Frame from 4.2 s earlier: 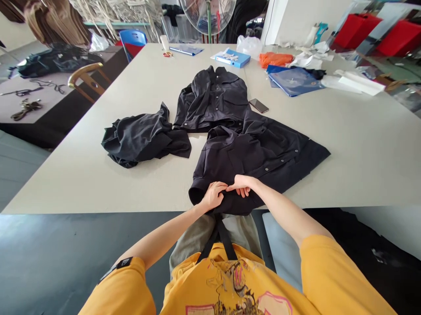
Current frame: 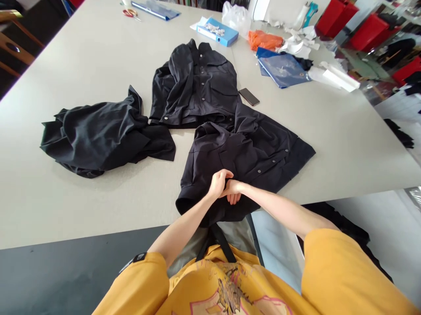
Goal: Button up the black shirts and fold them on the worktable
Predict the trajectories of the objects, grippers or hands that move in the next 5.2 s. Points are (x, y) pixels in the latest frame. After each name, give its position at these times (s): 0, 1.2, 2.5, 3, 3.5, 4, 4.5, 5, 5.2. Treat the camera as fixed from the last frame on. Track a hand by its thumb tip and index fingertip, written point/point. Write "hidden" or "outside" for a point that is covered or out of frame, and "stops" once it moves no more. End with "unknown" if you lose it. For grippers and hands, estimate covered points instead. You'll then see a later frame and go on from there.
black button-up shirt: (243, 160) (250, 164) (247, 165) (248, 167) (240, 171) (236, 174) (238, 170) stops
left hand: (225, 174)/(231, 179) (222, 196)/(222, 196) (219, 212)/(224, 199) (217, 215)/(222, 200) (216, 213)/(221, 199) (214, 211)/(221, 198) stops
right hand: (224, 210)/(231, 203) (230, 210)/(222, 203) (222, 213)/(220, 198) (221, 215)/(220, 200) (219, 215)/(219, 200) (218, 217)/(218, 200) (222, 213)/(216, 198) (222, 211)/(216, 198) (220, 209)/(217, 195)

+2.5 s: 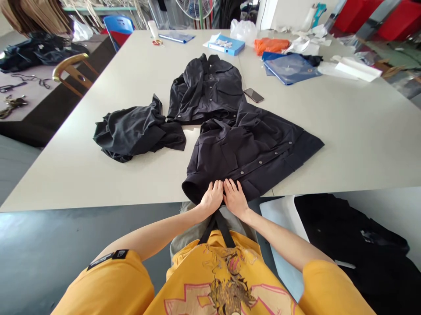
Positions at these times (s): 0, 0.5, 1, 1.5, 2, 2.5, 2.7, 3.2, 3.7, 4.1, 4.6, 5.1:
black button-up shirt: (247, 151) (247, 152) (240, 158) (237, 160) (239, 156) (241, 157) (241, 154) (245, 153) (259, 147) (268, 135) (279, 137) (276, 139)
left hand: (220, 193)/(225, 183) (219, 195)/(224, 184) (218, 195)/(223, 184) (217, 194)/(223, 184) (218, 190)/(222, 182) (217, 191)/(222, 182) (215, 190)/(222, 181) (187, 147)/(191, 144) (221, 137)/(222, 142) (168, 96)/(166, 96) (177, 171)/(176, 164) (173, 178)/(167, 175)
right hand: (223, 195)/(222, 182) (222, 196)/(221, 183) (221, 197)/(220, 183) (219, 198)/(219, 182) (223, 194)/(218, 181) (224, 193)/(218, 181) (221, 191)/(219, 179) (224, 188)/(220, 179) (251, 172)/(253, 162) (272, 161)/(271, 156) (261, 159)/(255, 157) (210, 196)/(204, 197)

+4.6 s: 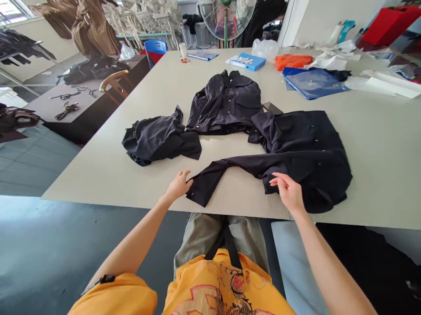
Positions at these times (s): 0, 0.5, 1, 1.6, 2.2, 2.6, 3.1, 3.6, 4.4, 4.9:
black button-up shirt: (301, 156) (298, 157) (297, 160) (293, 160) (292, 160) (292, 161) (290, 161) (287, 162) (289, 161) (291, 160)
left hand: (191, 180)/(191, 173) (187, 186)/(182, 182) (200, 196)/(199, 195) (206, 204)/(203, 209) (211, 205)/(214, 200) (213, 208)/(216, 204) (211, 208)/(213, 207) (215, 209)/(215, 209) (210, 212)/(214, 213) (218, 208)/(213, 213)
right hand: (280, 178)/(273, 175) (222, 212)/(215, 211) (211, 211)/(203, 218) (222, 204)/(224, 214) (215, 204)/(215, 212) (217, 206)/(217, 213) (214, 205)/(216, 217) (215, 212)/(216, 221) (209, 214)/(215, 214) (215, 203)/(220, 212)

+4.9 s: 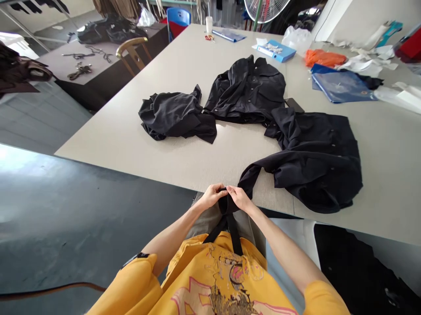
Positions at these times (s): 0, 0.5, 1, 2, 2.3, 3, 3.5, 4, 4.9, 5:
left hand: (229, 191)/(222, 195) (229, 192)/(224, 195) (232, 182)/(230, 190) (232, 181)/(230, 189) (233, 180)/(231, 187) (231, 179)/(230, 186) (231, 178)/(230, 186) (232, 176)/(230, 185) (226, 181)/(223, 188) (226, 184)/(224, 189)
right hand: (227, 186)/(230, 196) (226, 188)/(223, 194) (232, 182)/(229, 190) (233, 181)/(231, 190) (234, 179)/(232, 189) (233, 179)/(227, 185) (233, 178)/(227, 185) (235, 176)/(230, 185) (228, 185)/(234, 190) (229, 185)/(235, 191)

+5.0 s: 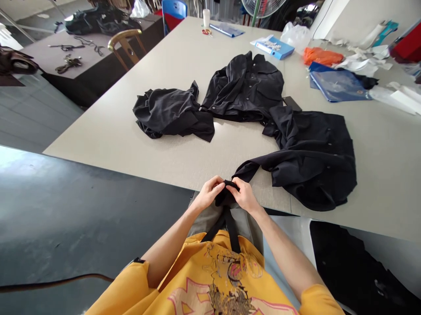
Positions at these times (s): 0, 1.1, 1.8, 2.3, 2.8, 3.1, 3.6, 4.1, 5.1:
black button-up shirt: (309, 154) (309, 155) (314, 155) (317, 155) (318, 157) (319, 156) (319, 156) (319, 154) (320, 149)
left hand: (225, 184)/(222, 189) (230, 186)/(232, 184) (235, 187)/(236, 189) (233, 191)/(235, 190) (238, 190)/(236, 192) (239, 188)/(235, 194) (239, 187)/(234, 194) (244, 183)/(243, 188) (251, 182)/(241, 190)
right hand: (227, 185)/(233, 190) (236, 186)/(231, 185) (240, 189)/(236, 185) (234, 193)/(233, 192) (239, 191)/(238, 192) (240, 195)/(243, 194) (245, 195)/(240, 198) (243, 189)/(240, 190) (255, 190)/(256, 192)

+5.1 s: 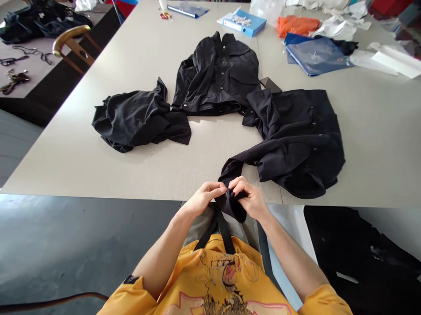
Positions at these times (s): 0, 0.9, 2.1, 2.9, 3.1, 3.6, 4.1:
black button-up shirt: (296, 138) (294, 140) (285, 146) (295, 147) (295, 151) (296, 154) (300, 162)
left hand: (228, 188)/(220, 198) (250, 101)/(247, 108) (237, 120)/(233, 115) (223, 184)/(231, 181) (230, 197)/(241, 191) (237, 176)/(239, 169) (235, 198)/(251, 198)
right hand: (234, 195)/(235, 198) (265, 166)/(267, 155) (272, 168)/(275, 160) (243, 179)/(234, 190) (238, 184)/(233, 186) (249, 193)/(248, 197) (278, 188)/(273, 184)

